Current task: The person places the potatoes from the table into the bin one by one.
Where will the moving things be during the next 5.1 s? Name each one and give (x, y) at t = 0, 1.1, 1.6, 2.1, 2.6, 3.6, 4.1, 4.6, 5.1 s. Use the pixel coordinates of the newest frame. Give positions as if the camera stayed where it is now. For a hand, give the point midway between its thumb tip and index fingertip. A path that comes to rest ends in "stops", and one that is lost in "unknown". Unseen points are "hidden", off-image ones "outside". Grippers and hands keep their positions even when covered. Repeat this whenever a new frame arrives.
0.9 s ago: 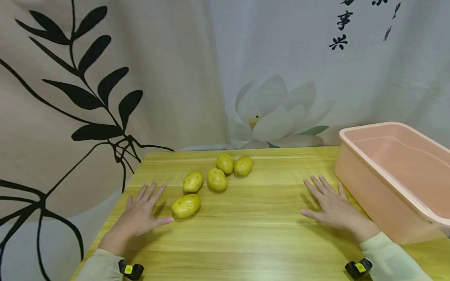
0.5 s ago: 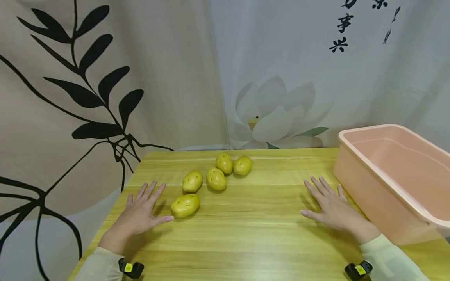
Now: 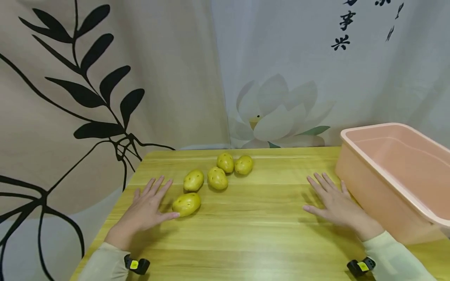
pink plastic bin: (400, 180) (400, 180) (400, 180) (403, 181) (392, 176) (359, 172) (332, 171) (315, 172) (314, 172)
left hand: (171, 196) (206, 192) (214, 192) (215, 191) unknown

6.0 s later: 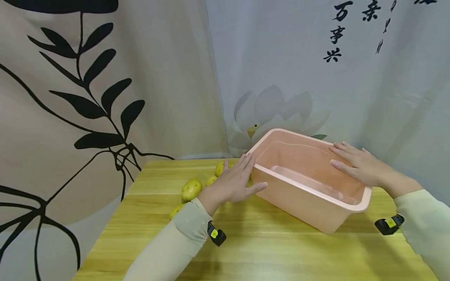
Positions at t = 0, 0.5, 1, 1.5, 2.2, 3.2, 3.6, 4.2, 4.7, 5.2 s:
pink plastic bin: (309, 179) (309, 180) (307, 184) (306, 189) (297, 193) (292, 195) (293, 194) (294, 194) (296, 196) (301, 202)
left hand: (256, 169) (255, 167) (253, 161) (251, 152) (245, 149) (244, 173) (244, 174) (246, 175) (246, 178) (250, 185)
right hand: (327, 156) (329, 153) (327, 166) (305, 184) (266, 209) (301, 167) (296, 145) (290, 142) (291, 144) (299, 149)

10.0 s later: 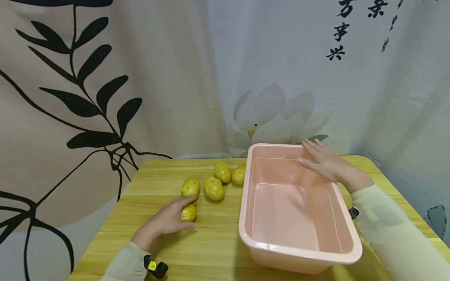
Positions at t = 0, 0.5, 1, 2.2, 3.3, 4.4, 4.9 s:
yellow oblong potato: (184, 213) (185, 214) (185, 212) (185, 212) (193, 202) (232, 173) (253, 161)
left hand: (192, 210) (194, 213) (193, 212) (193, 210) (202, 201) (241, 172) (261, 161)

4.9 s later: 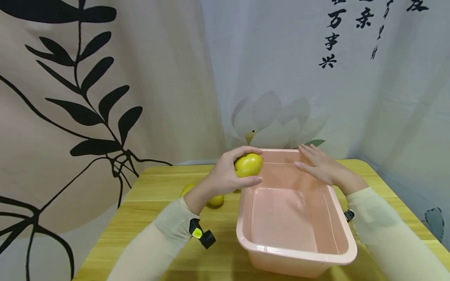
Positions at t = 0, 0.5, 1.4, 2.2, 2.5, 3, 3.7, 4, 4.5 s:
yellow oblong potato: (248, 165) (262, 163) (283, 183) (287, 208) (285, 214) (276, 247) stops
left hand: (257, 166) (273, 163) (294, 185) (300, 213) (297, 219) (296, 223) (299, 220) stops

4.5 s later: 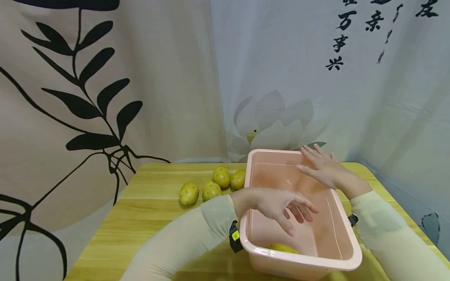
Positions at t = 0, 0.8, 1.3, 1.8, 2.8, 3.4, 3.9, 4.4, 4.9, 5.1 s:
left hand: (301, 222) (302, 222) (300, 215) (287, 203) (246, 179) (221, 172) (203, 168) (190, 166) (188, 174) (190, 179)

